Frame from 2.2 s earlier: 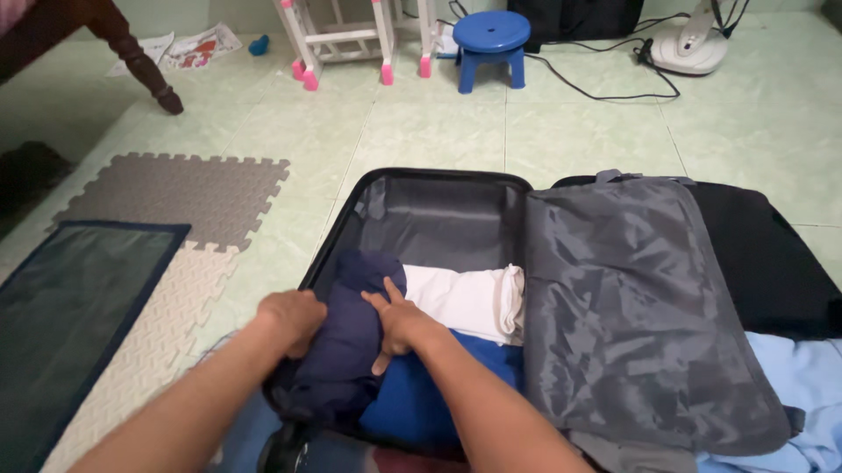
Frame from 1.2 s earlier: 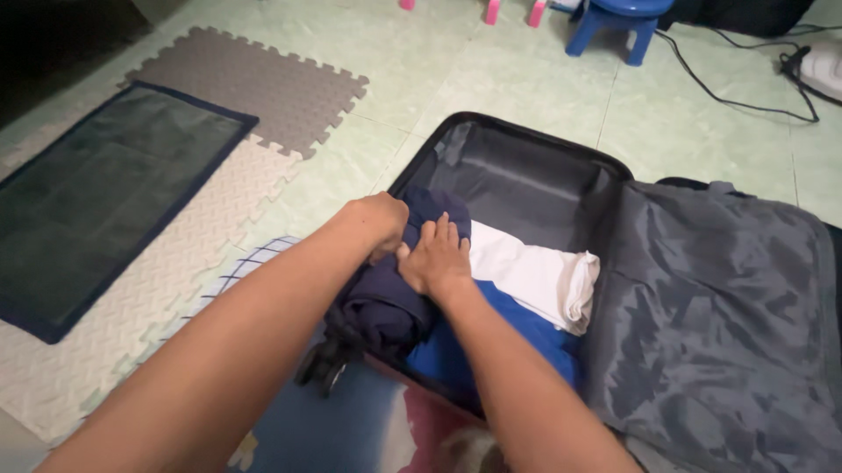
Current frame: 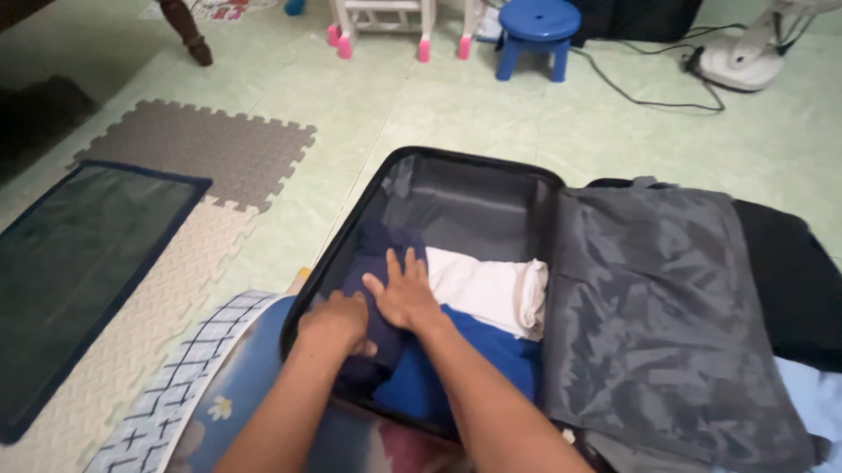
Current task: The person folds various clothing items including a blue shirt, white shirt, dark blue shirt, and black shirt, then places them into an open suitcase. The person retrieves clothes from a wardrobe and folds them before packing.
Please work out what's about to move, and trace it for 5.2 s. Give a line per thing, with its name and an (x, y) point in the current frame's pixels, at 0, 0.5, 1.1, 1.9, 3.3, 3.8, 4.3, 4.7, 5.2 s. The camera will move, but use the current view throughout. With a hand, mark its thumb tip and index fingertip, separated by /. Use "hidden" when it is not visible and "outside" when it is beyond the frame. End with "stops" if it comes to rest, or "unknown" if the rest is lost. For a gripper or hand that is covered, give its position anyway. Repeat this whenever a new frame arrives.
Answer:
dark navy folded shirt: (370, 300) (373, 293) (373, 282) outside outside hidden hidden hidden hidden
left hand: (368, 348)/(355, 293) (347, 351)/(408, 250) (382, 319)/(409, 264) outside/(506, 464) unknown
right hand: (365, 274)/(393, 246) (424, 323)/(442, 267) (430, 331)/(458, 280) (567, 471)/(575, 441) unknown

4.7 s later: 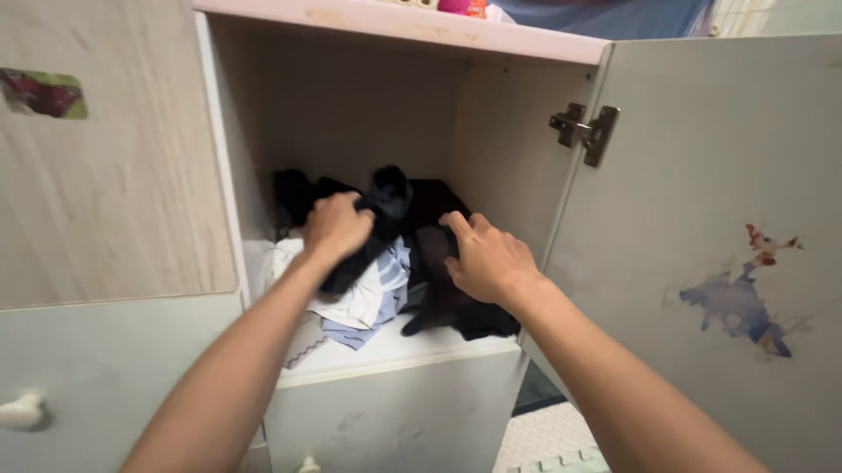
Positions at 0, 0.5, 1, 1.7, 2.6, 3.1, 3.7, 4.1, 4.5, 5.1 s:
black shirt: (368, 230) (374, 285) (377, 259) (416, 260) (420, 288) (409, 279) (419, 294) (422, 331) hidden hidden
black drawstring shorts: (303, 192) (303, 192) (303, 192) (303, 192) (303, 192) (321, 196) (321, 185) (396, 233) (405, 299) (485, 340)
left hand: (367, 214)/(364, 202) (381, 257)/(386, 252) (370, 256)/(383, 187) (380, 213)/(392, 219) (356, 216)/(350, 213) (313, 205)/(309, 187) (353, 165)/(339, 151) (421, 224)/(411, 215) (407, 318)/(393, 320) (426, 319)/(439, 300)
right hand: (453, 266)/(450, 222) (384, 302)/(399, 202) (393, 253)/(410, 241) (464, 191)/(456, 196) (455, 256)/(456, 233) (433, 255)/(434, 223) (452, 255)/(446, 238) (476, 219)/(440, 246) (455, 275)/(458, 281) (542, 303)/(519, 288)

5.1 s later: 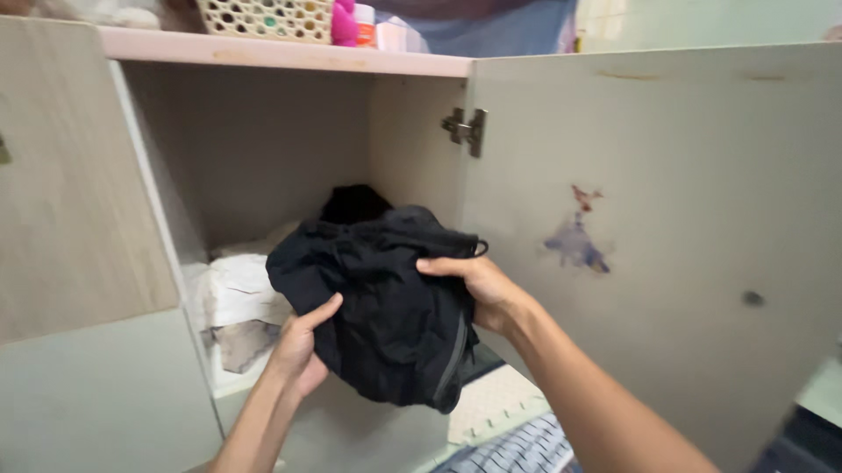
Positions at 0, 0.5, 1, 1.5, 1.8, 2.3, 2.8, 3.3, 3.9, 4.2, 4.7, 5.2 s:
black drawstring shorts: (384, 302) (561, 438) outside outside outside outside outside outside outside outside outside outside
left hand: (337, 295)/(351, 280) (503, 408)/(488, 375) outside outside outside outside outside outside outside outside outside outside
right hand: (422, 265)/(410, 258) (626, 350)/(598, 328) outside outside unknown

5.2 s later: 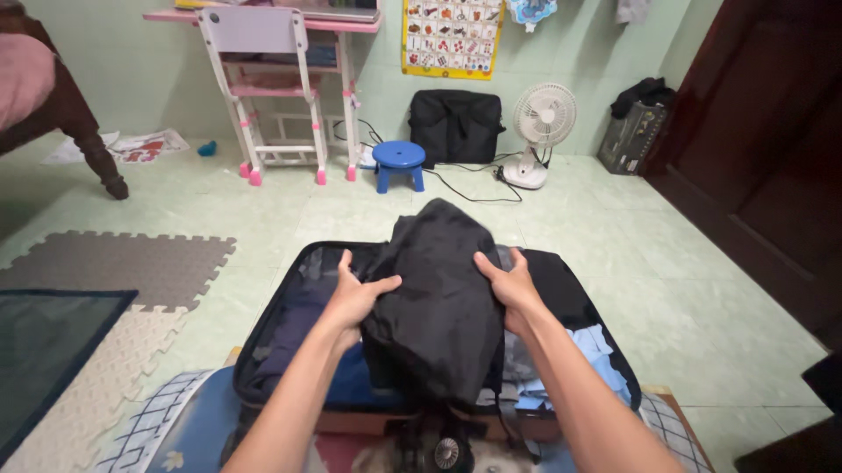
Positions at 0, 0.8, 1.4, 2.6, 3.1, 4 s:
black shirt: (437, 300) (424, 280) (448, 306) (411, 280) (380, 244) (343, 208)
black drawstring shorts: (378, 344) (418, 319) (403, 382) hidden hidden hidden
left hand: (394, 281)/(351, 252) (388, 305)/(378, 276) (418, 332)/(426, 307) (403, 291)/(387, 262) (372, 254)/(372, 243) (350, 214)/(342, 209)
right hand: (473, 256)/(494, 250) (460, 282)/(465, 248) (456, 246)/(443, 245) (422, 278)/(430, 265) (425, 223)/(388, 241) (366, 210)/(371, 209)

